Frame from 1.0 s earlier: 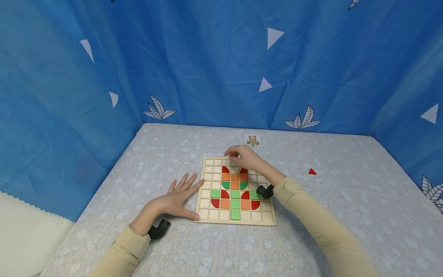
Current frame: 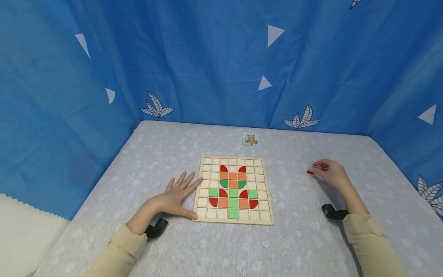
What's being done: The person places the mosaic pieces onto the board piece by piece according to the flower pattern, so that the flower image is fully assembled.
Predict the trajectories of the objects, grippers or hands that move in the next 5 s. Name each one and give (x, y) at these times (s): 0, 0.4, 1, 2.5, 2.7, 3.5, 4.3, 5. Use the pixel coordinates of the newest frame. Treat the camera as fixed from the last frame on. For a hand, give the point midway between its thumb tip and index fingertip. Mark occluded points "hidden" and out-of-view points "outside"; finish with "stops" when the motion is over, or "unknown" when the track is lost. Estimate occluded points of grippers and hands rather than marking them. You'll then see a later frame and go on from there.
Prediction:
red triangle mosaic piece: (310, 172) (309, 167) (298, 163) (239, 163) (236, 164) (233, 168) stops
right hand: (313, 168) (311, 170) (301, 163) (240, 162) (237, 164) (234, 167) (236, 166) (251, 159)

